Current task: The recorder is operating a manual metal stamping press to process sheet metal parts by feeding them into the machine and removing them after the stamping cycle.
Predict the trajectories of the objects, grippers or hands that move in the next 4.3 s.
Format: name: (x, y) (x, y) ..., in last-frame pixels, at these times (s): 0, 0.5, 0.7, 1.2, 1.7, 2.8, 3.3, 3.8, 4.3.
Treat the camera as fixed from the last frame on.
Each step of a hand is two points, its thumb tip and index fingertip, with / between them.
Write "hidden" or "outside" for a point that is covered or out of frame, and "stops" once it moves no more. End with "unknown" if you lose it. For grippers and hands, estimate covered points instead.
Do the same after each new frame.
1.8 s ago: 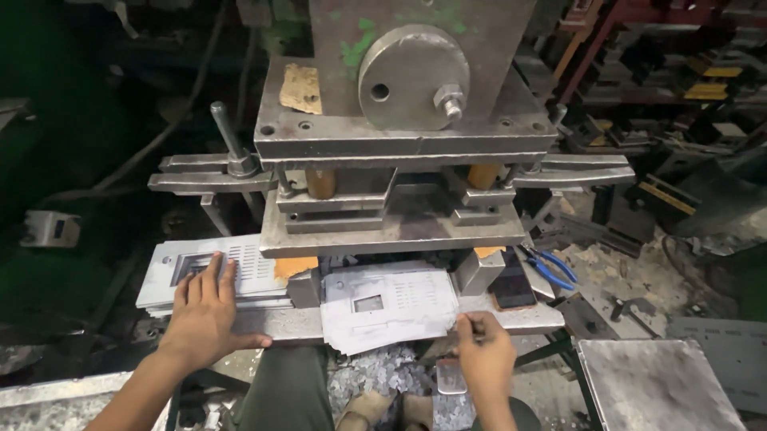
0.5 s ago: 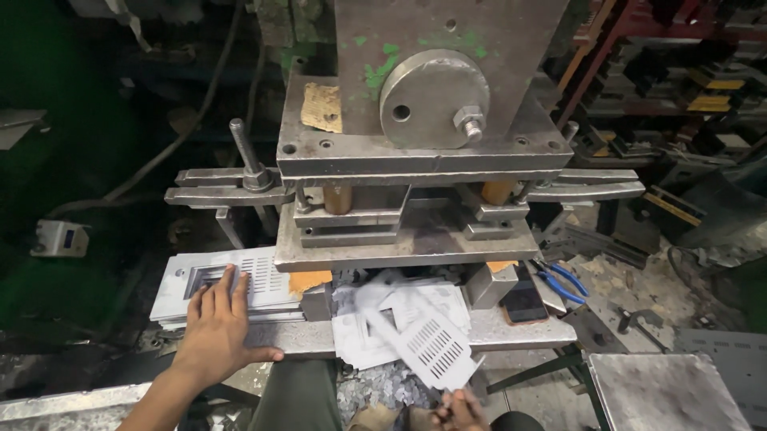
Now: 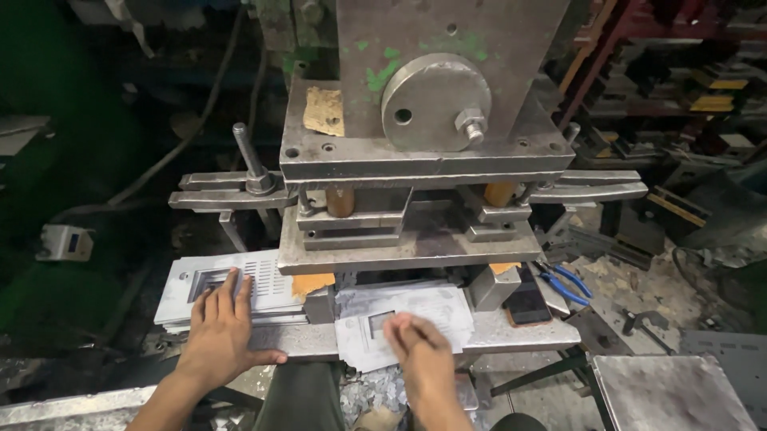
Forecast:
slotted sheet metal plate: (234, 283) (234, 283) (236, 278) (219, 290) (329, 363) (400, 224) stops
left hand: (287, 362)/(240, 276) (283, 343)/(244, 272) (233, 326)/(230, 279) (179, 340)/(191, 313) (293, 427)/(306, 396) (278, 348)/(251, 282) (271, 345)/(250, 287) (267, 321)/(252, 289) (263, 327)/(257, 288)
right hand: (406, 325)/(400, 319) (396, 400)/(388, 395) (404, 403)/(394, 400) (396, 397)/(386, 395) (366, 397)/(393, 352) (437, 223)/(424, 218) (442, 226)/(432, 209) (441, 225)/(432, 219) (440, 220)/(431, 218)

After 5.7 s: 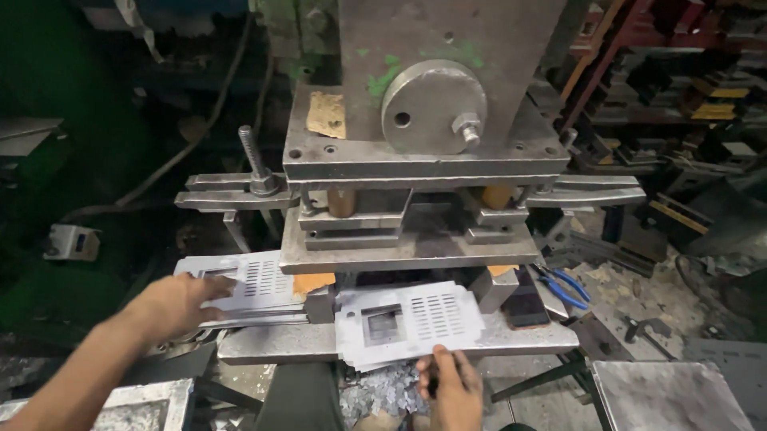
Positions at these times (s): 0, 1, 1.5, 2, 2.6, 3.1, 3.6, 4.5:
slotted sheet metal plate: (237, 283) (318, 360) (410, 230) (399, 229) stops
left hand: (218, 318)/(226, 290) (282, 411)/(303, 378) (267, 312)/(254, 283) (283, 344)/(247, 268) stops
right hand: (441, 351)/(432, 351) (365, 377)/(383, 344) (454, 245)/(446, 245) (433, 231)/(419, 225) (433, 233)/(421, 221) (431, 231)/(421, 218) (433, 232)/(425, 219) (432, 229)/(427, 215)

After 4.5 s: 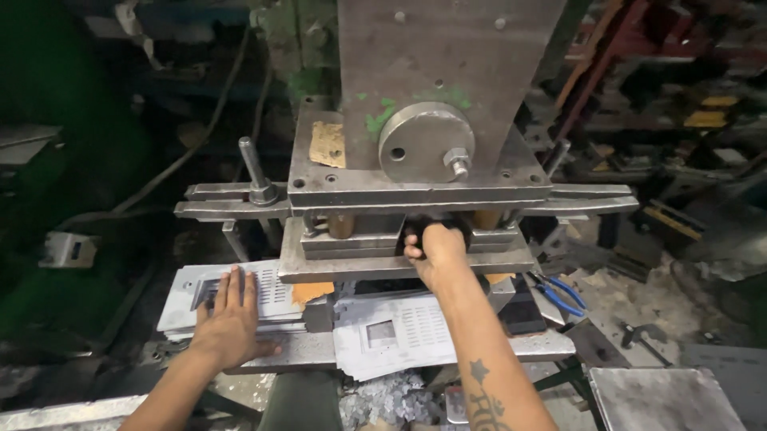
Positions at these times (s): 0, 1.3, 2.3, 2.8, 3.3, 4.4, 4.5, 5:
slotted sheet metal plate: (395, 237) (406, 333) stops
slotted sheet metal plate: (235, 293) (202, 339) (393, 347) (420, 232) (405, 236) (400, 235) stops
left hand: (279, 350)/(245, 273) (174, 398)/(188, 368) (352, 400)/(358, 365) (257, 333)/(245, 287) (281, 337)/(277, 283) (275, 344)/(278, 300) (276, 344)/(279, 300) (273, 345)/(280, 294)
right hand: (429, 235)/(424, 221) (398, 390)/(390, 400) (433, 384)/(439, 350) (456, 245)/(448, 246) (444, 234)/(439, 228) (433, 236)/(423, 230) (429, 233)/(422, 233) (433, 239)/(422, 234)

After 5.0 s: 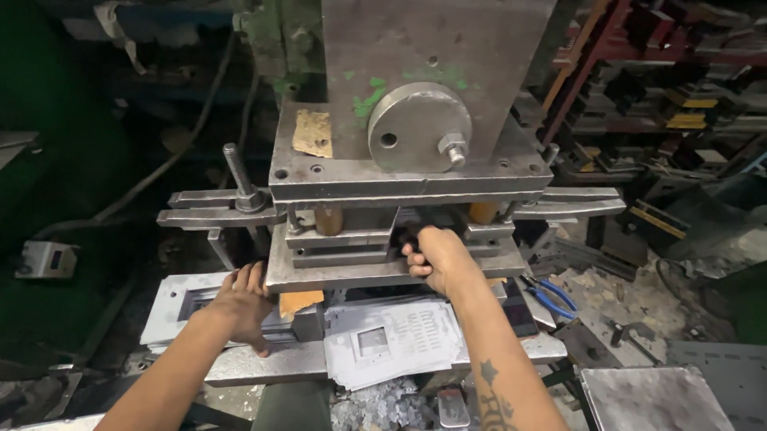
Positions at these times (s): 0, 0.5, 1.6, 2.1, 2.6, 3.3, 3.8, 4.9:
slotted sheet metal plate: (386, 239) (387, 242) (406, 300) (395, 336) stops
slotted sheet metal plate: (217, 303) (217, 303) (217, 303) (230, 299) (294, 364) (394, 242) (390, 239) (387, 238)
left hand: (261, 354)/(267, 302) (264, 354)/(267, 305) (262, 349)/(259, 310) (248, 351)/(269, 269) outside/(307, 310) (273, 347)/(257, 269) (281, 351)/(265, 289) (279, 348)/(264, 291)
right hand: (421, 244)/(409, 239) (413, 233)/(408, 239) (437, 334)/(431, 340) (420, 370)/(414, 397) (343, 425)/(335, 397) (465, 259)/(454, 255) (423, 239)/(406, 241) (421, 240)/(412, 226)

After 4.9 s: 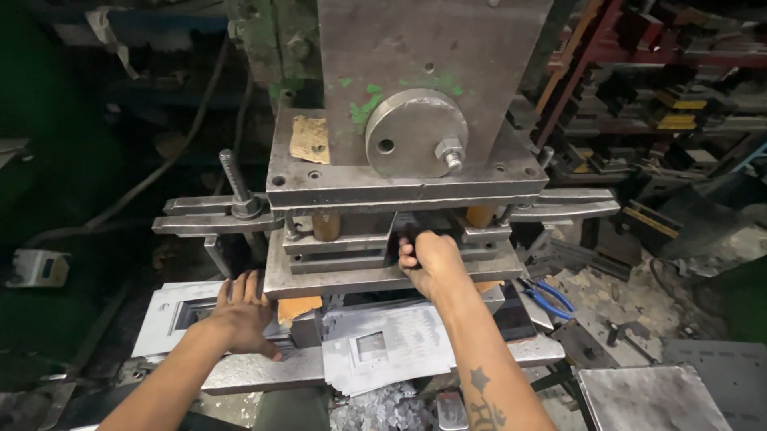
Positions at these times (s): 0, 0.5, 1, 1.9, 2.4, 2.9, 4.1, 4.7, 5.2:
slotted sheet metal plate: (383, 245) (383, 246) (386, 243) (402, 338) (393, 345) stops
slotted sheet metal plate: (213, 314) (213, 314) (213, 314) (213, 314) (189, 370) (371, 360) (389, 246) stops
left hand: (276, 357)/(260, 299) (276, 358)/(261, 299) (276, 355)/(262, 299) (244, 360)/(255, 303) (219, 422)/(245, 300) (324, 371)/(300, 318) (285, 364)/(262, 293) (282, 360)/(260, 289) (278, 358)/(260, 291)
right hand: (418, 247)/(408, 233) (417, 248)/(407, 234) (417, 245)/(409, 231) (440, 365)/(428, 363) (387, 400)/(382, 396) (375, 392)/(375, 363) (427, 247)/(417, 229) (420, 245)/(410, 234) (419, 244)/(410, 232)

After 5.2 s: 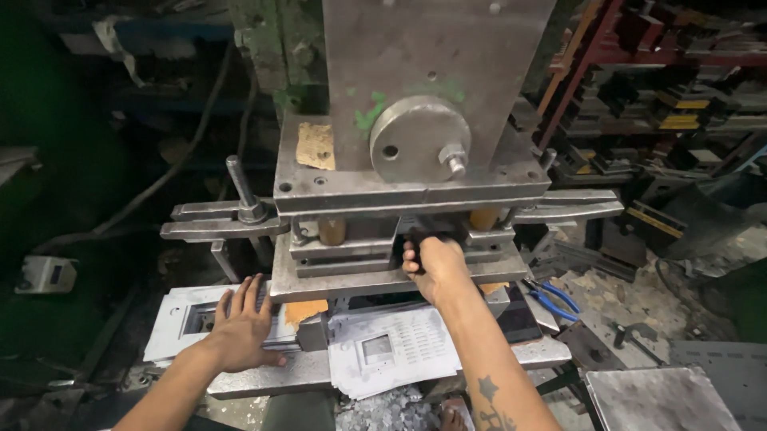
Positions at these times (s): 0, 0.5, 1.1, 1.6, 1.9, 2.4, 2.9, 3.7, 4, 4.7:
slotted sheet metal plate: (389, 250) (385, 251) (392, 357) (394, 349) stops
slotted sheet metal plate: (223, 317) (223, 317) (223, 317) (224, 317) (217, 330) (257, 395) (394, 326) (384, 249) stops
left hand: (284, 362)/(265, 295) (284, 359)/(266, 290) (257, 362)/(259, 301) (243, 362)/(258, 286) (269, 358)/(261, 305) (278, 414)/(292, 362) (264, 338)/(269, 315) (282, 378)/(263, 299) stops
right hand: (420, 246)/(412, 235) (422, 246)/(414, 231) (428, 383)/(416, 377) (415, 384)/(406, 397) (400, 398)/(391, 408) (321, 410)/(300, 409) (457, 353)/(453, 331) (417, 252)/(397, 254) (427, 250)/(414, 237) (419, 247)/(412, 235)

